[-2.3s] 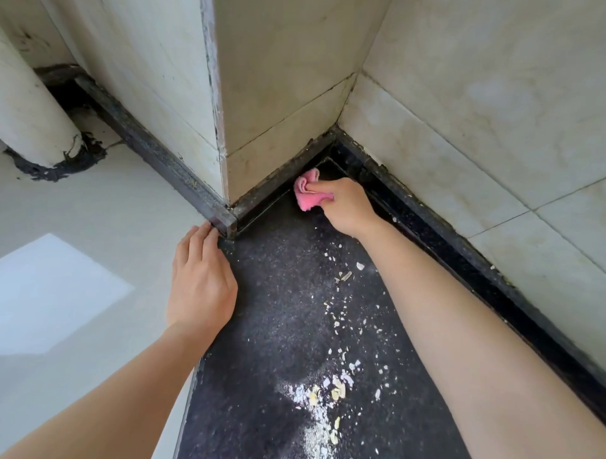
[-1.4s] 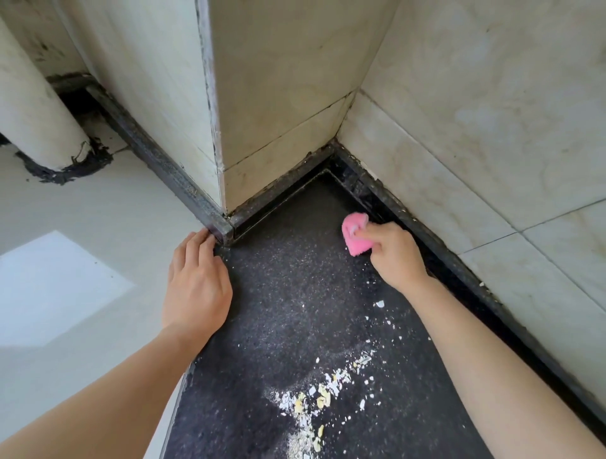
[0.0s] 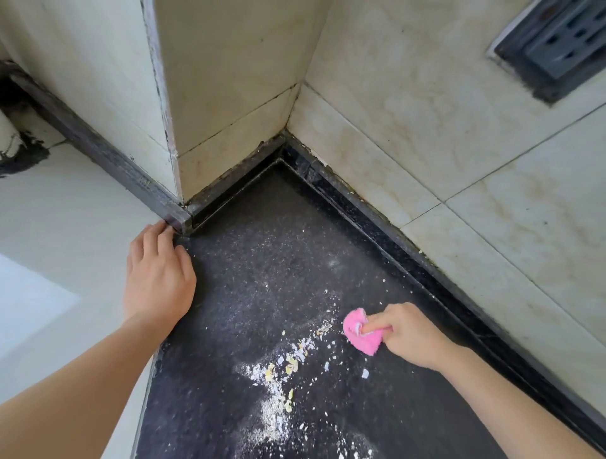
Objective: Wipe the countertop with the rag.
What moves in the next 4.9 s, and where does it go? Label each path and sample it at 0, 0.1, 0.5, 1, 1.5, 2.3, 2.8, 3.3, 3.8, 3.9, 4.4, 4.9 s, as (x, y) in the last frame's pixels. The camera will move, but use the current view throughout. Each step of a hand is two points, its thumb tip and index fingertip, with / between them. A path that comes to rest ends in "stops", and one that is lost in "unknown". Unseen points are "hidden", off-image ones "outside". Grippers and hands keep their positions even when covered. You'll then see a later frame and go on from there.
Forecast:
pink rag: (362, 331) (360, 326) (296, 220) (337, 380) (190, 257) (289, 275) outside (222, 449) outside outside (409, 338) (384, 267)
pile of white and yellow crumbs: (281, 383) (281, 383) (281, 383) (296, 404) (274, 415) (274, 415) outside outside stops
left hand: (177, 245)/(171, 230) (177, 245)/(170, 230) (178, 244)/(170, 230) (158, 312)/(153, 287) (130, 377)/(127, 345) (177, 436)/(152, 382) (172, 434)/(155, 381) outside/(139, 447) outside/(145, 443) outside/(143, 442) (272, 387)/(257, 346) (271, 349)/(254, 316)
right hand: (392, 332)/(358, 331) (387, 327)/(354, 329) (312, 236)/(290, 220) (351, 379)/(326, 380) (217, 265)/(183, 252) (295, 288)/(277, 269) (362, 454)/outside (244, 444)/(206, 444) outside outside (416, 353)/(408, 330) (401, 288)/(385, 259)

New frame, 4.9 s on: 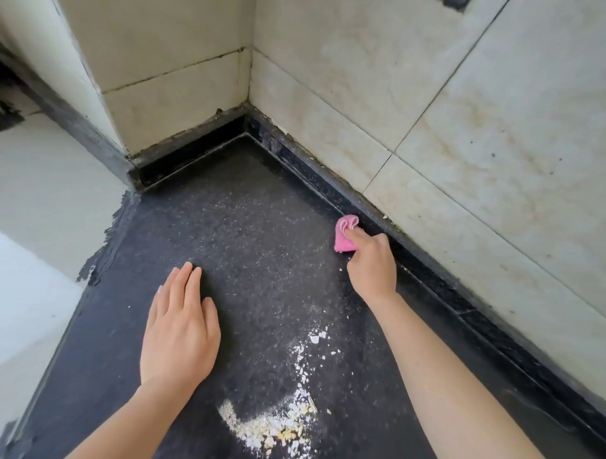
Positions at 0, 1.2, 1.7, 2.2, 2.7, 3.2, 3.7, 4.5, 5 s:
pink rag: (346, 234) (388, 263) (327, 373) (346, 347) (350, 282) outside (232, 270) (394, 421) outside
pile of white and yellow crumbs: (282, 422) (282, 422) (284, 440) (287, 444) (287, 444) outside outside stops
left hand: (205, 299)/(194, 268) (207, 298)/(192, 271) (204, 297)/(194, 270) (205, 297)/(194, 270) (136, 440)/(139, 387) outside/(140, 398) outside/(140, 416) outside outside
right hand: (364, 255)/(347, 225) (396, 277)/(384, 251) (337, 380)/(315, 354) (358, 368)/(342, 336) (347, 284)/(344, 273) outside (251, 286)/(224, 262) (387, 424)/(376, 409) outside

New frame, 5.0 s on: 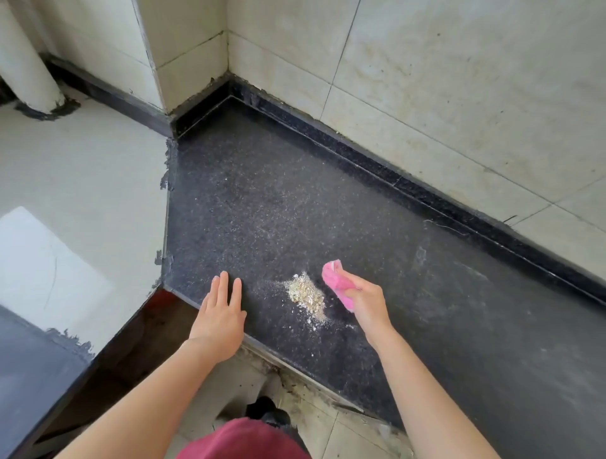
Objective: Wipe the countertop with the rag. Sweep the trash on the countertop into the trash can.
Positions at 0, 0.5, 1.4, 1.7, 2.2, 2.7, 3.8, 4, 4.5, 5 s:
pink rag: (338, 282) (328, 318) outside hidden hidden outside hidden hidden outside (352, 412)
trash can with black liner: hidden hidden hidden outside outside outside hidden outside outside (236, 450)
left hand: (244, 304)/(236, 272) (238, 313)/(234, 282) outside unknown
right hand: (334, 284)/(330, 271) (329, 307)/(327, 300) outside unknown

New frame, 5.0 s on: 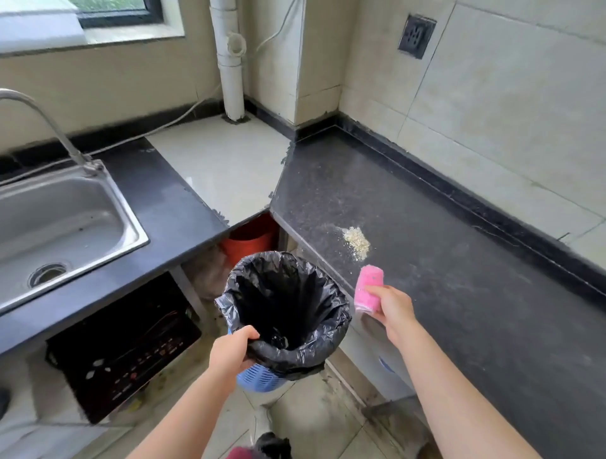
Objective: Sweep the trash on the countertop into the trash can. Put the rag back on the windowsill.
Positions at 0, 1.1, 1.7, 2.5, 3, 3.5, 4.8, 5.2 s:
pink rag: (368, 288) (331, 258) (376, 212) (337, 226) (284, 285) (123, 440) outside outside
trash can with black liner: (285, 313) (298, 288) (296, 288) (293, 287) (279, 306) outside outside outside
pile of white and yellow crumbs: (356, 242) (340, 242) (340, 243) (294, 297) (279, 320) outside outside outside
left hand: (256, 336)/(254, 339) (277, 292)/(276, 291) (274, 288)/(267, 287) (273, 285)/(270, 288) (255, 320)/(250, 325) outside outside outside
right hand: (365, 292)/(367, 286) (337, 263)/(332, 245) (370, 206)/(366, 218) (340, 226)/(333, 219) (286, 287)/(280, 292) (132, 441)/(134, 439) outside outside

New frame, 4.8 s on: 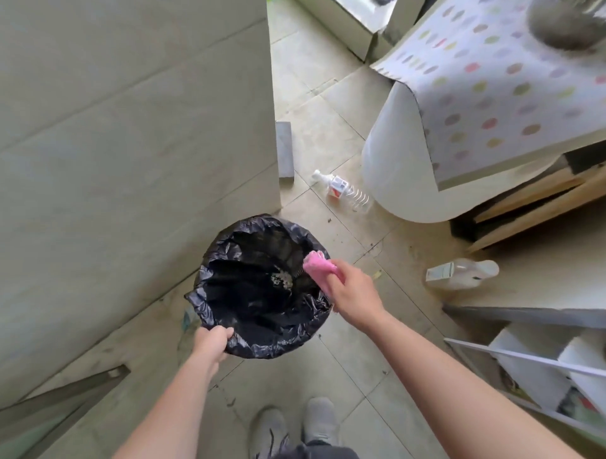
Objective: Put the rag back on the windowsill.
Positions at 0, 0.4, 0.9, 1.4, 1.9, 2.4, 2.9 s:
pink rag: (320, 271) (339, 282) hidden hidden hidden hidden hidden
trash can with black liner: (264, 286) (247, 292) (247, 292) hidden hidden hidden hidden
left hand: (232, 335)/(225, 331) (241, 324)/(227, 314) unknown
right hand: (332, 274)/(321, 273) (342, 297)/(349, 305) unknown

